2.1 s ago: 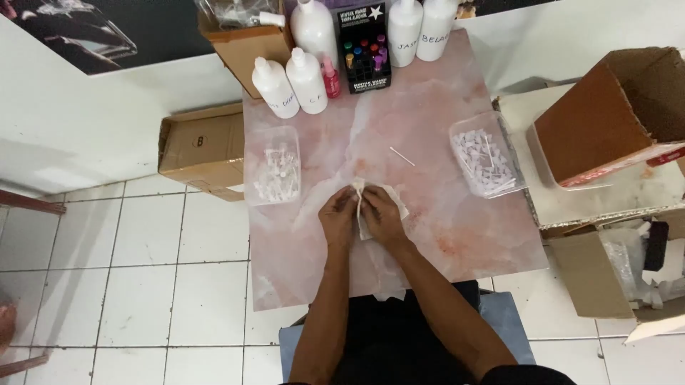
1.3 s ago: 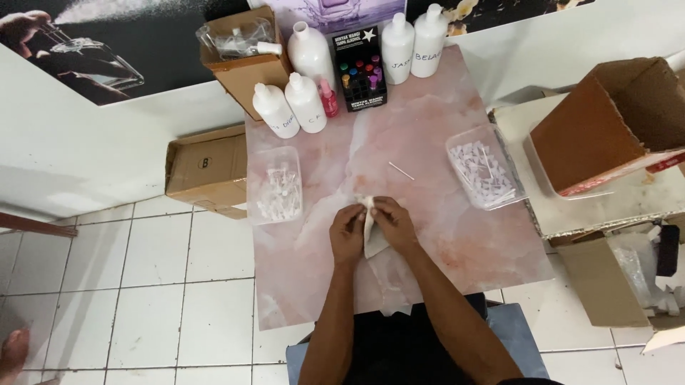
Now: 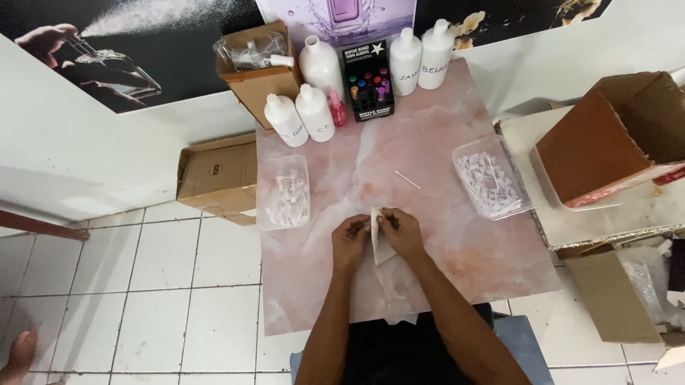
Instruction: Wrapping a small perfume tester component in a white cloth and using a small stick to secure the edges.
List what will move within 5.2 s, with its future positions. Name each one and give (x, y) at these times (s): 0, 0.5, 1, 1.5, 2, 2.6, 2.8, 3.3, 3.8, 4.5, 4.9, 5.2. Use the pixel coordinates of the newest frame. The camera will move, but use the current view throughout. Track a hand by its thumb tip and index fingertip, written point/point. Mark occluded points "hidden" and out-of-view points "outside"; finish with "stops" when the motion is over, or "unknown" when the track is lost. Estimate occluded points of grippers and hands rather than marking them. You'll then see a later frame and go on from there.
white cloth: (379, 241) (375, 244) (379, 245) (376, 234) (382, 226) (374, 243) stops
right hand: (380, 217)/(378, 215) (373, 224)/(375, 216) (375, 223)/(374, 213) (377, 219)/(375, 214) (389, 218)/(392, 211) (371, 229)/(368, 218) (368, 233)/(364, 223) (373, 232)/(373, 222) (369, 229)/(374, 220) (367, 230)/(368, 222) (369, 229)/(371, 215) (373, 227)/(370, 215)

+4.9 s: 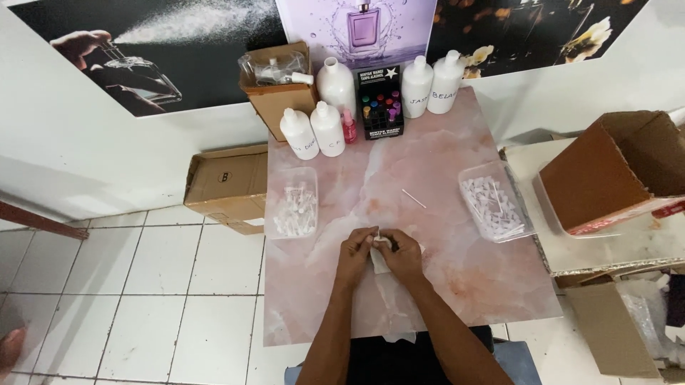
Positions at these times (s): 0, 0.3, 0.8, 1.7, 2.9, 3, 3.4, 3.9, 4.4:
white cloth: (381, 258) (384, 260) (388, 256) (388, 248) (391, 253) (389, 251) (390, 253) (389, 246) (369, 237)
small clear perfume tester component: (376, 233) (376, 236) (376, 238) (375, 243) (375, 238) (376, 241) (378, 246) (362, 240) (362, 239)
left hand: (372, 234)/(378, 227) (379, 239)/(376, 232) (374, 241)/(381, 234) (376, 242)/(376, 231) (372, 236)/(376, 232) (379, 245)/(381, 234) (373, 238)/(381, 234) (366, 239)/(363, 232) (374, 242)/(370, 232)
right hand: (376, 243)/(378, 229) (380, 241)/(377, 229) (381, 237)/(380, 233) (390, 231)/(386, 232) (390, 232)/(385, 234) (389, 232)/(384, 233) (388, 233)/(384, 234) (388, 224)/(394, 222) (377, 235)/(370, 237)

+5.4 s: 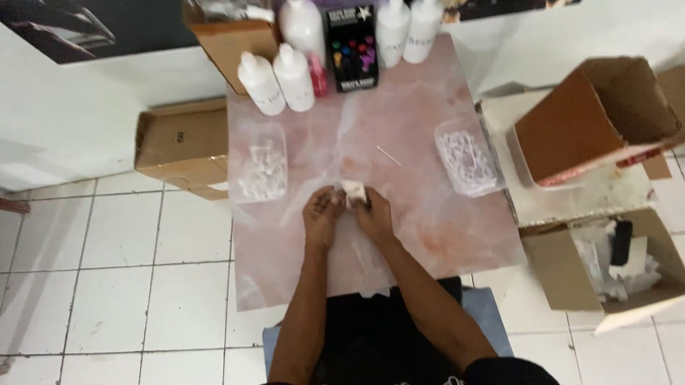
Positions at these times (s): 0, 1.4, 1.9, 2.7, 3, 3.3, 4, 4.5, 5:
white cloth: (354, 194) (337, 217) (350, 213) (352, 209) (351, 218) (352, 208) (352, 214) stops
left hand: (336, 197)/(332, 187) (338, 199)/(339, 191) (349, 202)/(348, 195) (346, 201)/(353, 200) (341, 200)/(347, 208) (344, 199)/(352, 194) (349, 200)/(349, 189) (348, 204)/(349, 191) (348, 200)/(355, 188)
right hand: (356, 199)/(355, 194) (344, 196)/(339, 190) (355, 202)/(350, 192) (358, 198)/(354, 206) (351, 205)/(349, 195) (357, 199)/(352, 189) (353, 205)/(347, 196) (357, 202)/(352, 196) (358, 200)/(352, 196)

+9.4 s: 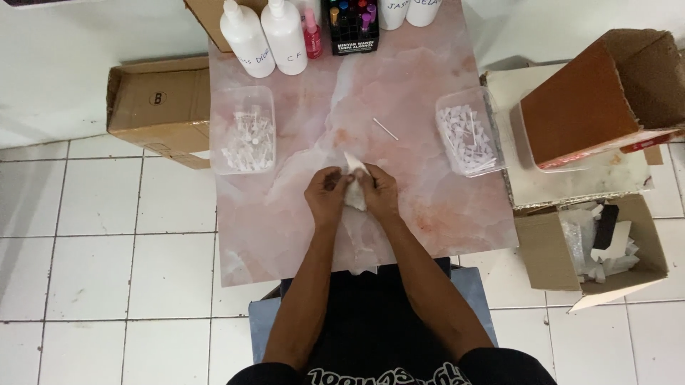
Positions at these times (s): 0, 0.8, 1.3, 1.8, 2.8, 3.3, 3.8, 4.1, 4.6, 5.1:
white cloth: (355, 184) (344, 187) (335, 191) (336, 188) (355, 195) stops
thin white stick: (385, 128) (385, 128) (385, 128) (385, 128) (374, 146) (360, 152) (356, 158) (354, 160) (358, 159) (354, 163)
left hand: (348, 174)/(339, 169) (341, 179)/(340, 173) (332, 171)/(332, 162) (334, 172)/(329, 157) (338, 158)/(340, 147) (336, 158)/(334, 147) (349, 166)/(346, 153) (348, 167)/(347, 153) (346, 157)/(345, 155) (339, 157)/(343, 158)
right hand: (360, 171)/(354, 166) (348, 168)/(346, 165) (340, 173)/(333, 169) (339, 175)/(332, 171) (392, 147)/(385, 150) (379, 150)/(373, 153) (371, 154)/(367, 156) (370, 155)/(367, 159) (370, 156)/(365, 158) (365, 164)/(361, 167)

